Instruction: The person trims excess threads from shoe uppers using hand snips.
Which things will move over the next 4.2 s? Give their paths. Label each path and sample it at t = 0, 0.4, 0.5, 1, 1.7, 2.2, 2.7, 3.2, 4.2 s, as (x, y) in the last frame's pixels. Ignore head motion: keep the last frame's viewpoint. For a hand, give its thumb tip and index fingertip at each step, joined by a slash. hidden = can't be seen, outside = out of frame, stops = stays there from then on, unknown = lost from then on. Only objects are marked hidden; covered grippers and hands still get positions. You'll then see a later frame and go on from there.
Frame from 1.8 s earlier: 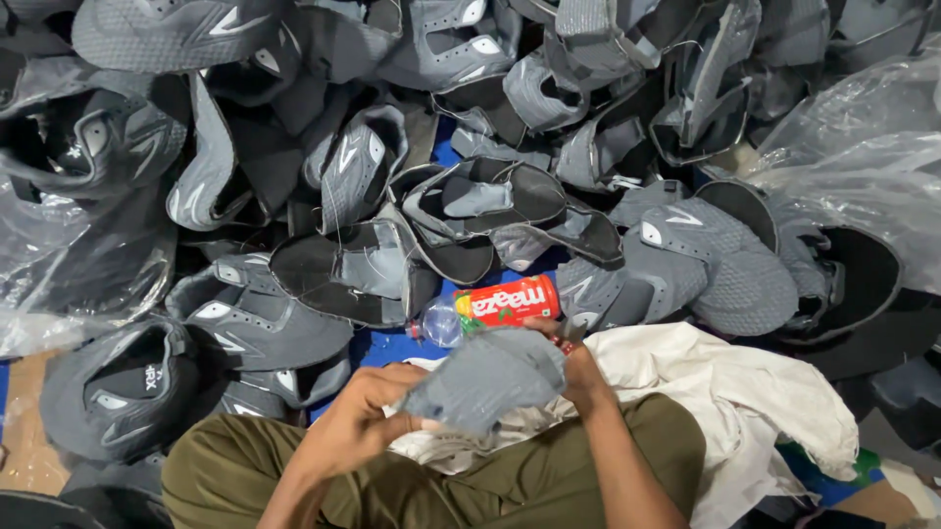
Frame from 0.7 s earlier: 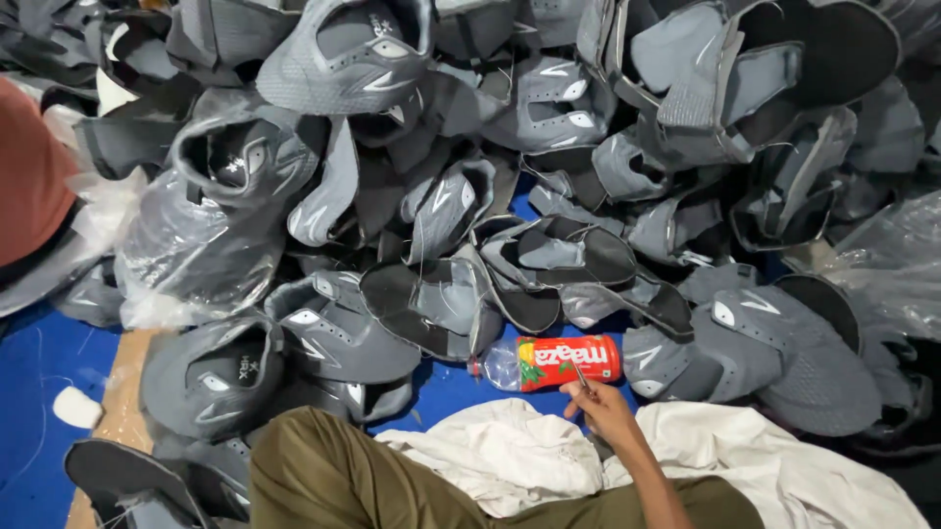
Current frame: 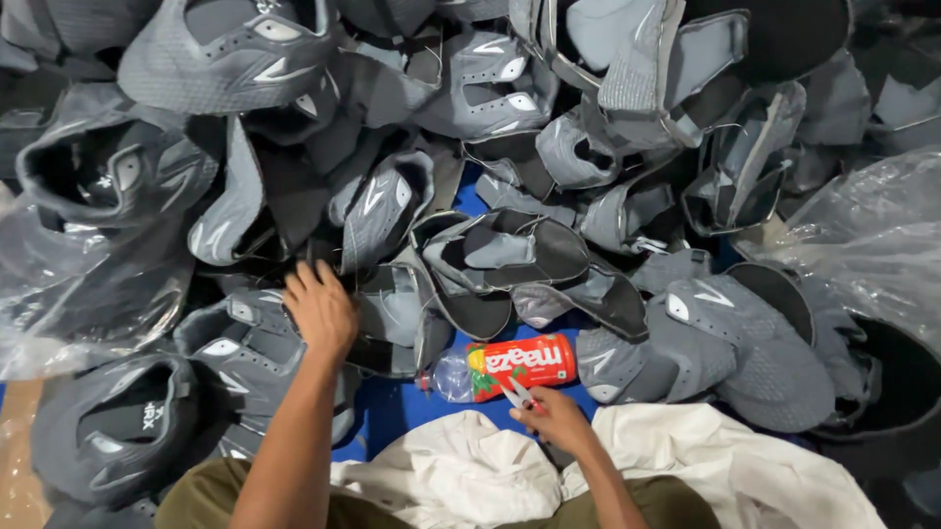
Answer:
grey shoe upper: (385, 316) (387, 317) (386, 306) (393, 344) (387, 339) (387, 331) stops
red-handled thread snips: (520, 395) (515, 402) (519, 401) (552, 395) (468, 393) (430, 353) (426, 323) (456, 333) (431, 345)
left hand: (352, 297)/(325, 266) (335, 292)/(320, 282) (331, 297)/(317, 301) (368, 387)/(350, 368) (373, 352)/(376, 322) (388, 342)/(388, 309) (399, 347)/(393, 334) (399, 332)/(390, 333) (373, 297)/(381, 301)
right hand: (513, 416)/(525, 412) (510, 425)/(526, 418) (512, 425)/(522, 418) (530, 412)/(535, 408) (450, 412)/(462, 388) (419, 378)/(424, 381) (414, 344)/(413, 349) (438, 343)/(456, 332) (425, 353)/(442, 337)

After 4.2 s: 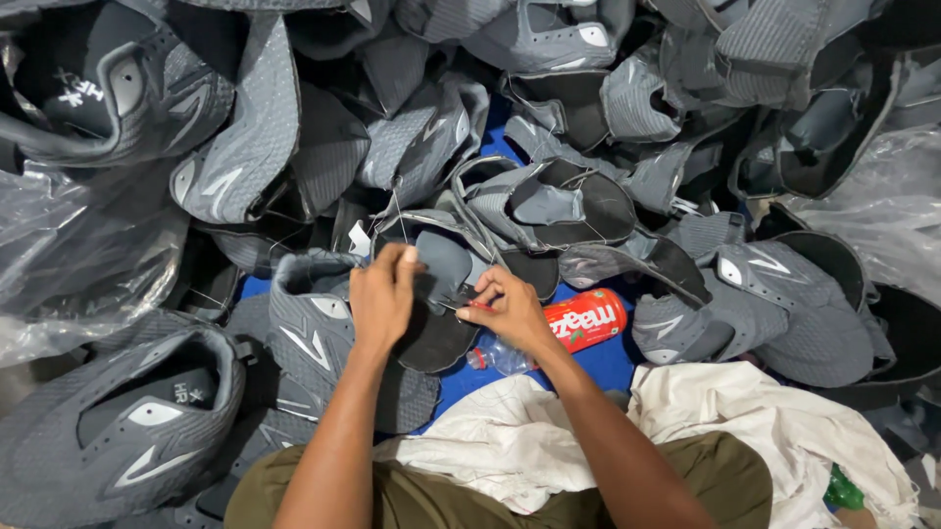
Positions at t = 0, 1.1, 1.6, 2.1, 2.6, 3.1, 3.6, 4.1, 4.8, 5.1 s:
grey shoe upper: (434, 291) (436, 300) (439, 267) (523, 313) (524, 310) (519, 308) stops
red-handled thread snips: (468, 304) (467, 300) (541, 297) (621, 293) (609, 286) (606, 285) (606, 289) (605, 297) (550, 309) (567, 312)
left hand: (414, 251)/(415, 255) (403, 248)/(419, 237) (317, 240)/(327, 228) (471, 309)/(457, 276) (522, 316)/(505, 292) (513, 294)/(503, 298) (516, 307)/(510, 289) (514, 305)/(504, 306) (514, 306)/(506, 307) (497, 290)/(493, 296)
right hand: (462, 313)/(479, 294) (460, 310)/(475, 298) (504, 297)/(513, 300) (595, 295)/(599, 309) (585, 291)/(589, 305) (584, 293)/(589, 303) (582, 297)/(589, 303) (588, 298)/(601, 294) (543, 319)/(565, 307) (557, 323)/(579, 310)

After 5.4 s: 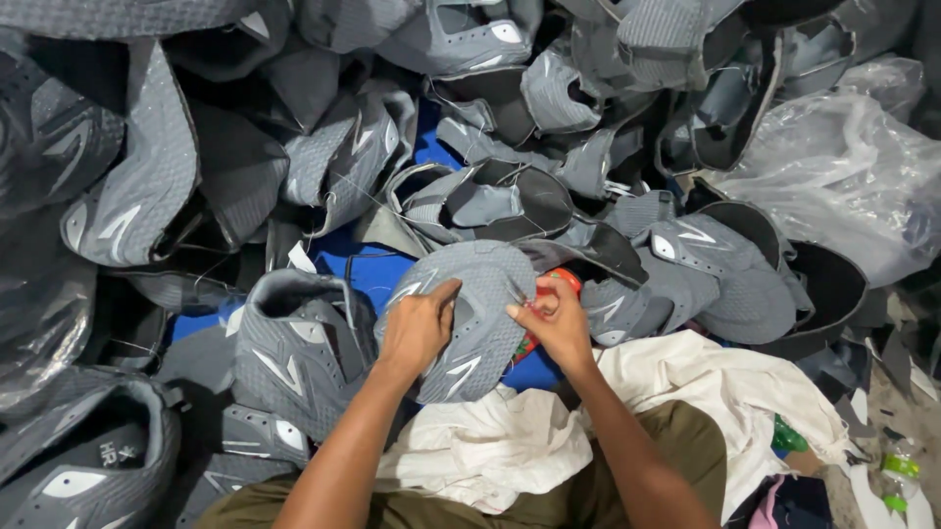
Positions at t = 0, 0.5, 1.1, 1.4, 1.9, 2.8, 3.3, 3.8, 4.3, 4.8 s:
grey shoe upper: (463, 316) (466, 321) (471, 323) (466, 321) (467, 326) (444, 324) (455, 322) (447, 325) (460, 289) (438, 267)
red-handled thread snips: (538, 300) (541, 306) (490, 316) (486, 309) (559, 296) (527, 298) (524, 293) (527, 289) (515, 377) (583, 303)
left hand: (451, 304)/(457, 285) (459, 302)/(452, 296) (447, 298)/(441, 301) (448, 299)/(442, 303) (383, 261)/(383, 267) (370, 248)/(378, 249) (439, 292)/(430, 259) (324, 247)/(290, 230) (365, 252)/(422, 270) (396, 273)/(395, 249)
right hand: (518, 309)/(541, 285) (516, 323)/(543, 287) (494, 326)/(503, 297) (479, 326)/(493, 304) (528, 307)/(552, 292) (496, 319)/(493, 286) (495, 311)/(491, 279) (500, 307)/(498, 277) (516, 353)/(497, 347) (546, 313)/(543, 304)

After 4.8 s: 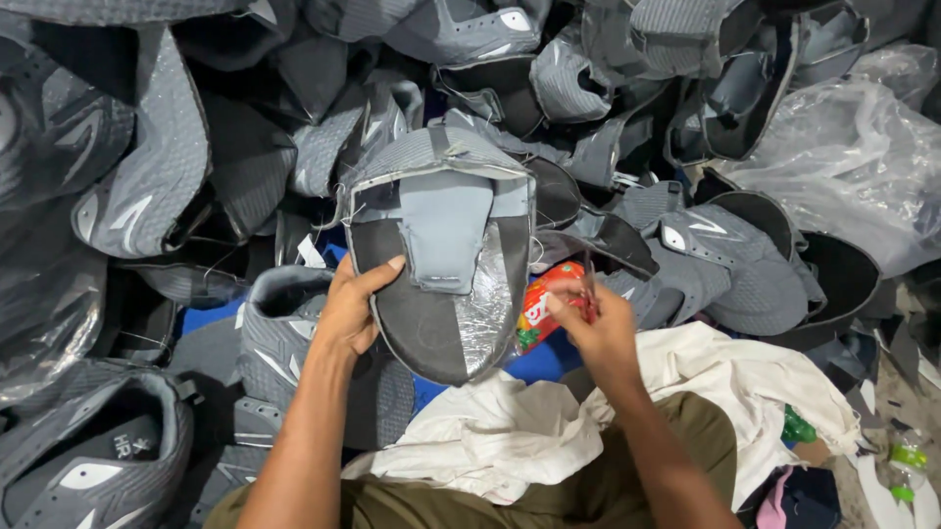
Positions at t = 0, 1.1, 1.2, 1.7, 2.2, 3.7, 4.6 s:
grey shoe upper: (441, 257) (431, 258) (429, 256) (429, 255) (432, 260) (451, 321) (433, 340)
red-handled thread snips: (588, 291) (544, 285) (553, 271) (537, 274) (536, 266) (532, 270) (510, 297)
left hand: (398, 263)/(397, 239) (384, 262)/(383, 235) (382, 261)/(379, 235) (380, 260)/(379, 235) (382, 263)/(382, 236) (423, 301)/(430, 261) (407, 267)/(406, 260)
right hand: (551, 301)/(548, 293) (550, 284)/(538, 290) (546, 276)/(543, 281) (533, 276)/(543, 268) (526, 272)/(536, 266) (513, 285)/(521, 236) (485, 309)/(501, 269)

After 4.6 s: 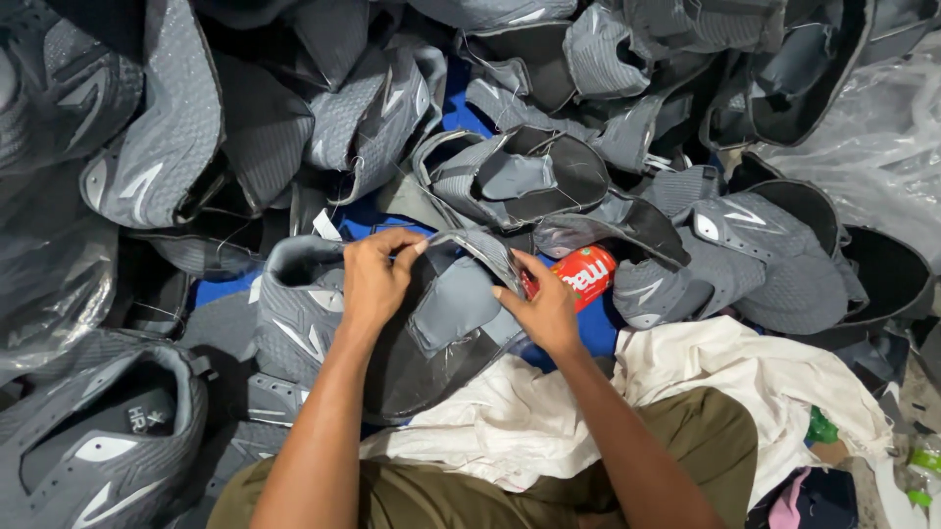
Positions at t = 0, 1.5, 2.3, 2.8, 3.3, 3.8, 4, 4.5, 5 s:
grey shoe upper: (445, 320) (437, 332) (433, 341) stops
red-handled thread snips: (526, 281) (490, 266) (497, 274) (489, 274) (444, 253) (441, 251) (441, 247) (464, 241) (491, 291)
left hand: (422, 244)/(421, 237) (417, 252)/(413, 231) (415, 262)/(408, 254) (403, 243)/(396, 244) (403, 242)/(396, 243) (412, 243)/(399, 239) (413, 243)/(401, 239) (374, 232)/(370, 226) (453, 275)/(441, 266)
right hand: (499, 291)/(518, 251) (469, 281)/(484, 252) (471, 289)/(486, 269) (467, 286)/(479, 262) (434, 267)/(454, 240) (429, 266)/(455, 240) (425, 264)/(451, 236) (443, 256)/(468, 233) (461, 307)/(472, 277)

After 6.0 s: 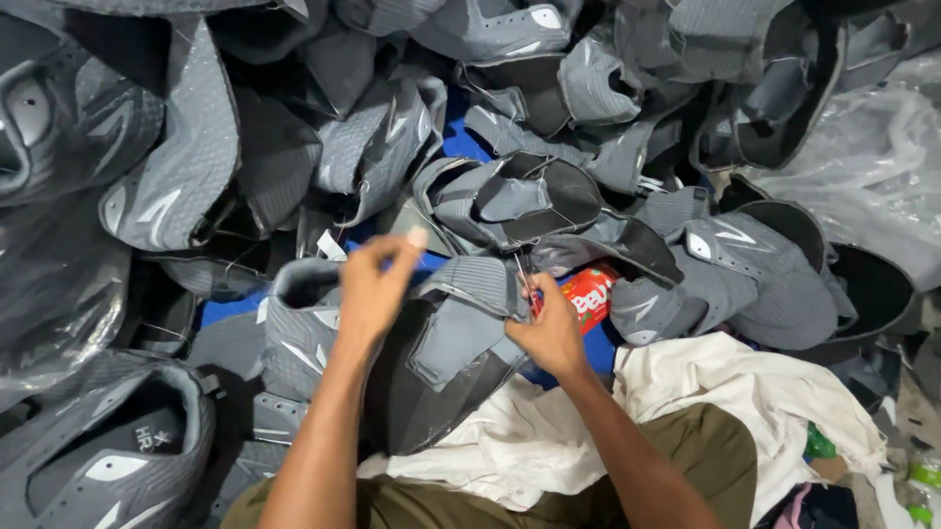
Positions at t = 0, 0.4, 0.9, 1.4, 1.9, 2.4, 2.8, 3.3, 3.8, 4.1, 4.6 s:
grey shoe upper: (444, 345) (452, 357) (480, 300) (435, 325) (465, 301) (492, 311) (496, 302) (491, 301) (495, 306) (496, 309) (501, 302)
red-handled thread snips: (529, 288) (517, 294) (571, 254) (530, 298) (567, 268) (589, 266) (575, 271) (564, 265) (572, 275) (575, 274) (588, 282)
left hand: (418, 243)/(408, 247) (443, 269)/(441, 266) (385, 244)/(369, 254) (417, 248)/(449, 256) (427, 264)/(470, 253) (447, 266)/(451, 282) (478, 280)/(480, 295) (438, 262)/(445, 289) (469, 277)/(467, 267) (427, 253)/(431, 263) (511, 312)/(501, 298)
right hand: (502, 320)/(520, 293) (506, 325)/(519, 290) (544, 280)/(566, 234) (490, 315)/(511, 284) (538, 300)/(527, 250) (558, 285)/(569, 271) (535, 295)/(548, 268) (525, 287)/(534, 262) (532, 293)/(539, 267) (536, 294)/(544, 269) (571, 291)/(573, 276)

